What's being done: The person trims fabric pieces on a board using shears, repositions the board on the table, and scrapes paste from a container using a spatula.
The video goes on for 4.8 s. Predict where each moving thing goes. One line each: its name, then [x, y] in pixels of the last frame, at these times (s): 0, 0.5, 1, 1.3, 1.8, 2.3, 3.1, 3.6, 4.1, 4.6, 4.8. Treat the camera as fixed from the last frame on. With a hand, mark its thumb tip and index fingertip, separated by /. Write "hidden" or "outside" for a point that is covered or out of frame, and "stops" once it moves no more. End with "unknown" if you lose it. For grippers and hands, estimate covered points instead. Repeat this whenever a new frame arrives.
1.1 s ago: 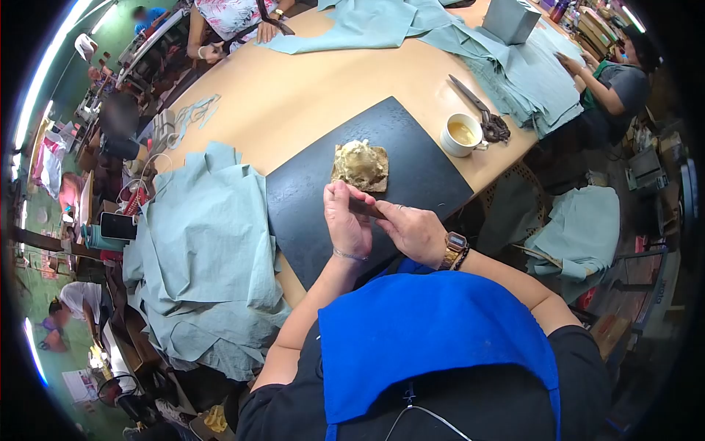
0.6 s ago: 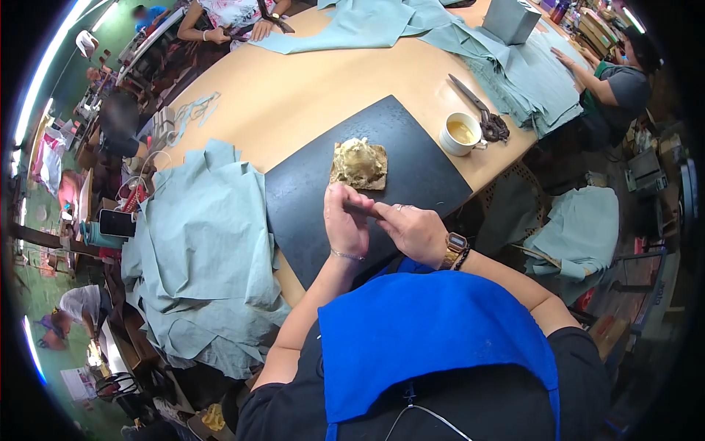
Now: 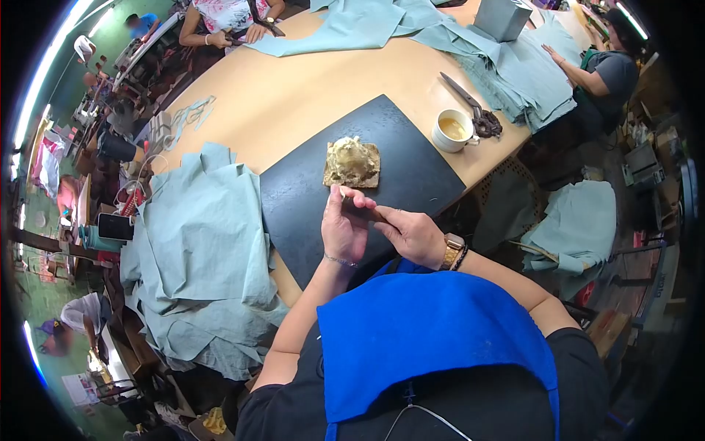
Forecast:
wooden-handled spatula: [365, 213] [364, 209] [368, 212] [368, 219] [370, 222] [370, 216] [374, 229] [404, 203] [409, 174] [345, 203] [399, 126]
left hand: [329, 188]/[348, 192] [325, 191]/[348, 182] [326, 193]/[349, 191] [323, 183]/[345, 195] [332, 191]/[350, 203] [338, 186]/[360, 188] [357, 214]/[335, 213] [285, 141]/[299, 162] [316, 152]/[313, 158] [326, 173]/[321, 161] [330, 174]/[327, 160]
right hand: [378, 227]/[373, 210] [380, 223]/[378, 205] [381, 225]/[371, 209] [382, 228]/[379, 226] [379, 231]/[380, 233] [384, 225]/[378, 240] [406, 236]/[411, 251] [423, 206]/[422, 236] [413, 191]/[414, 201] [363, 201]/[359, 195] [386, 153]/[390, 145]

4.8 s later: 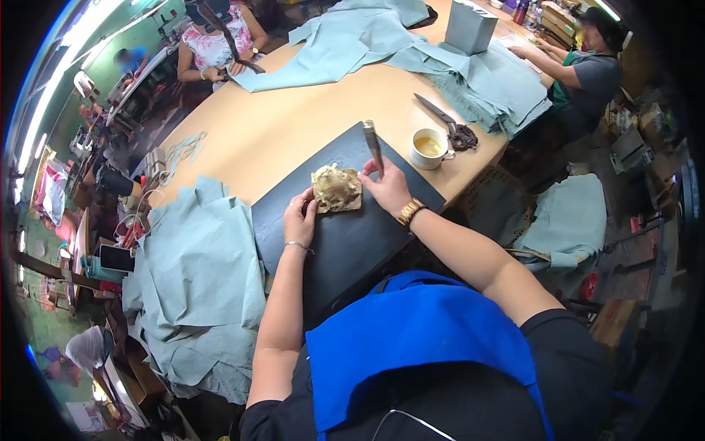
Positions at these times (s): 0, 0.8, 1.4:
wooden-handled spatula: [374, 150] [408, 68] [416, 57]
square block with mound of yellowish paste: [337, 189] [402, 89] [415, 76]
black cutting board: [342, 218] [352, 199] [367, 183]
left hand: [315, 201]/[311, 188] [336, 165]/[321, 152] [382, 155]/[355, 142]
right hand: [364, 177]/[367, 169] [398, 103]/[405, 76] [409, 80]/[418, 65]

